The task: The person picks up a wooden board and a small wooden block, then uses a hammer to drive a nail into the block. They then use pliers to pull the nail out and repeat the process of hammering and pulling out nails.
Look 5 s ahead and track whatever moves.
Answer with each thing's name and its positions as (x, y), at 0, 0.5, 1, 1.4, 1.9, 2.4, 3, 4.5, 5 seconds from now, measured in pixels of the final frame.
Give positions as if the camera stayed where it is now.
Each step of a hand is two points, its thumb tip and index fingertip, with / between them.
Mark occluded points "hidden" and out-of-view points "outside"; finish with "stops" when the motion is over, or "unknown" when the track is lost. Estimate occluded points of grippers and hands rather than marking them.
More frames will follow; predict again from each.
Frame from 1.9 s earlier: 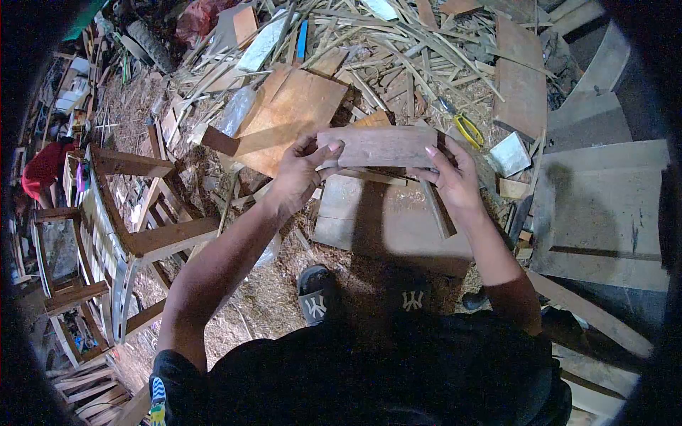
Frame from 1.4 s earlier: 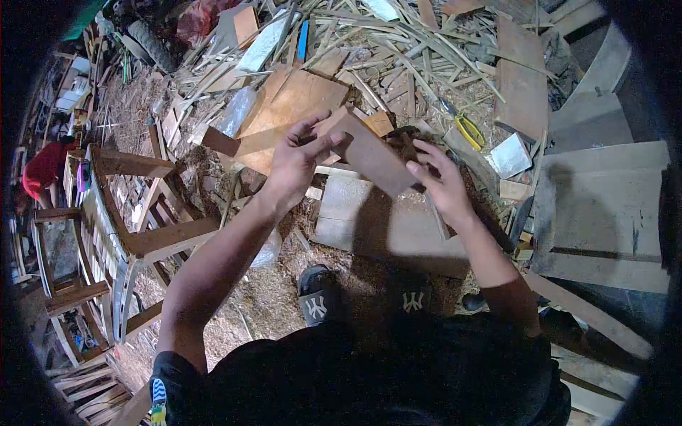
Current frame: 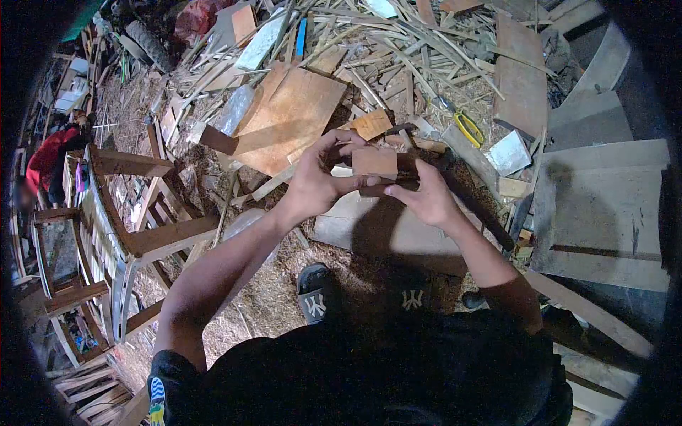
thick brown wooden block: (375, 168) (374, 170) (375, 169) (375, 166) (374, 166) (365, 186) (364, 191) stops
left hand: (374, 180)/(365, 141) (373, 181)/(364, 142) (374, 180)/(366, 143) (375, 176)/(366, 142) (374, 173)/(365, 141) (324, 185)/(318, 172) (332, 202)/(320, 187) (327, 200)/(322, 186) (317, 199)/(305, 184)
right hand: (389, 185)/(392, 157) (387, 187)/(391, 162) (390, 185)/(392, 163) (390, 184)/(391, 164) (387, 183)/(390, 162) (394, 186)/(401, 169) (397, 185)/(404, 161) (391, 194)/(401, 163) (417, 179)/(421, 167)

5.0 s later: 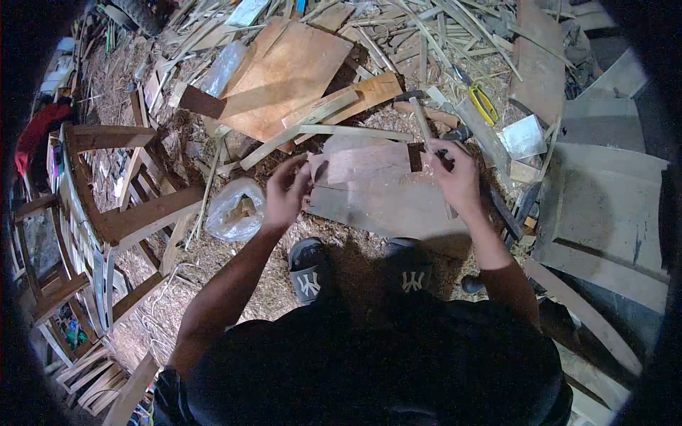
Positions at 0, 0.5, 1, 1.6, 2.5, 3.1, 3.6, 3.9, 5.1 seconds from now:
orange plywood board with attached strip: (340, 104) (337, 101) (336, 99) (338, 98) (324, 100) (311, 124) (330, 132) (341, 132) (354, 130)
small wooden-handled hammer: (432, 147) (436, 153) (441, 136) (461, 99) stops
thin pale wooden strip: (355, 132) (355, 132) (355, 132) (355, 132) (358, 133) (417, 92) stops
yellow and green pliers: (480, 98) (480, 98) (480, 98) (480, 98) (480, 98) (480, 98) (482, 92) (499, 144) (443, 171)
left hand: (314, 169)/(301, 151) (243, 137)/(252, 132) (309, 127)/(307, 84) (301, 130)/(303, 91) (293, 136)/(289, 99) (267, 162)/(275, 126) (288, 164)/(290, 119) (292, 167)/(304, 117) (300, 167)/(311, 111)
right hand: (429, 154)/(434, 141) (414, 113)/(419, 104) (425, 108)/(426, 97) (459, 91)/(460, 79) (394, 126)/(393, 123) (499, 123)/(502, 109) (480, 98)/(488, 92) (495, 140)/(481, 132) (458, 163)/(427, 162)

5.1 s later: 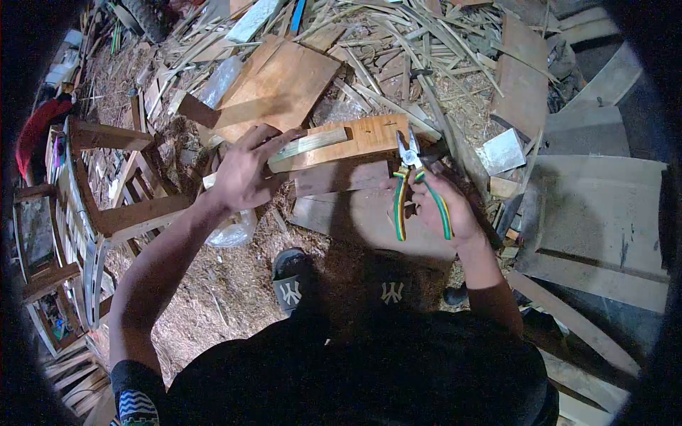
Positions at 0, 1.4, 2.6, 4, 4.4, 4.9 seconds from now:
orange plywood board with attached strip: (336, 144) (337, 152) (336, 144) (337, 178) (339, 175) (340, 172)
yellow and green pliers: (415, 179) (403, 181) (405, 165) (377, 167) (383, 163) (373, 153)
left hand: (283, 176)/(295, 124) (278, 183)/(295, 128) (286, 179)/(298, 133) (305, 206)/(308, 169) (297, 198)/(307, 164) (325, 196)/(328, 152)
right hand: (430, 172)/(401, 172) (417, 183)/(406, 167) (412, 182)/(421, 157) (430, 183)/(386, 183) (428, 172)/(384, 176) (399, 181)/(383, 195)

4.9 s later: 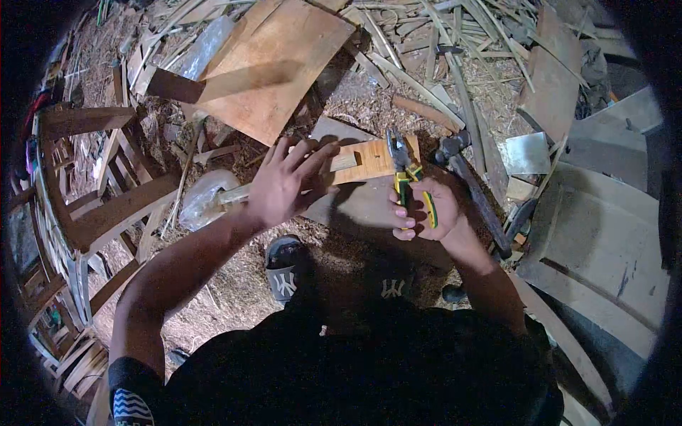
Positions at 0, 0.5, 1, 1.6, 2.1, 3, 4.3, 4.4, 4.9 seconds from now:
yellow and green pliers: (406, 176) (399, 172) (397, 182) (399, 184) (398, 182) (417, 185) (380, 186) stops
left hand: (328, 189)/(336, 138) (322, 184)/(335, 138) (320, 190)/(336, 148) (353, 182)/(354, 128) (347, 185)/(353, 134) (354, 185)/(349, 133) (344, 186)/(337, 138) stops
right hand: (417, 181)/(397, 196) (385, 188)/(387, 202) (385, 193)/(392, 204) (389, 199)/(389, 206) (380, 199)/(388, 211) (408, 194)/(418, 192) (383, 207)/(368, 189) (382, 207)/(366, 189) (373, 196)/(352, 189)

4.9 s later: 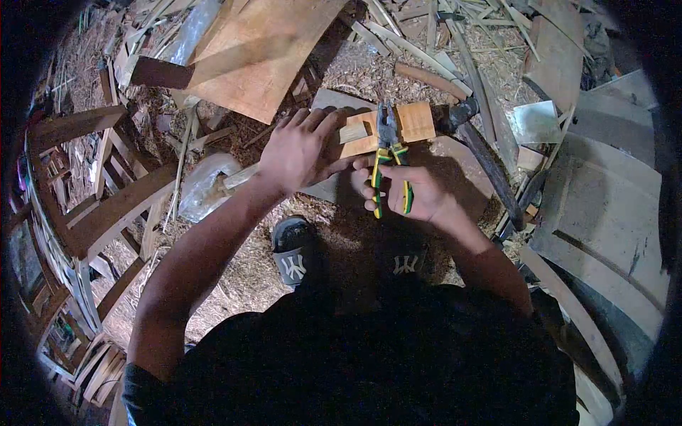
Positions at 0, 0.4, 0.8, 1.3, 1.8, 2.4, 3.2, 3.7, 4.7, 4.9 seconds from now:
yellow and green pliers: (389, 155) (391, 156) (388, 156) (386, 156) (391, 168) (385, 131) (380, 142) (410, 139) (471, 129) (477, 116)
left hand: (346, 158)/(339, 107) (344, 162)/(334, 111) (344, 163)/(329, 111) (341, 157)/(334, 118) (358, 158)/(342, 108) (348, 156)/(346, 112) (331, 164)/(342, 116) (368, 156)/(345, 110) (348, 152)/(343, 108) (342, 153)/(335, 107)
right hand: (381, 167)/(359, 162) (384, 157)/(388, 177) (371, 161)/(379, 175) (364, 165)/(375, 177) (409, 150)/(382, 166) (386, 165)/(391, 175) (371, 173)/(377, 184) (399, 162)/(398, 160) (455, 129)/(466, 128) (487, 135)/(497, 124)

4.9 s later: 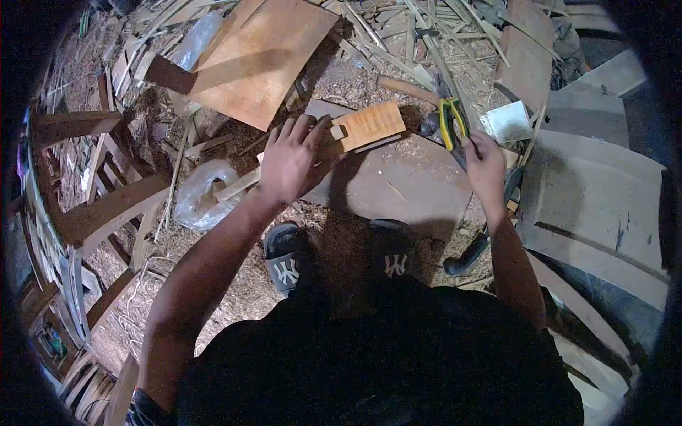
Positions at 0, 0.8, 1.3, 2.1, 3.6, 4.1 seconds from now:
large dark ball-peen hammer: (458, 155) (474, 168) (417, 173) (434, 177) (409, 160) (432, 171)
right hand: (463, 135)/(471, 126) (472, 180)/(469, 198) (423, 197)/(424, 201) (432, 200)/(428, 200) (417, 188)/(421, 197) (426, 198)/(427, 203)

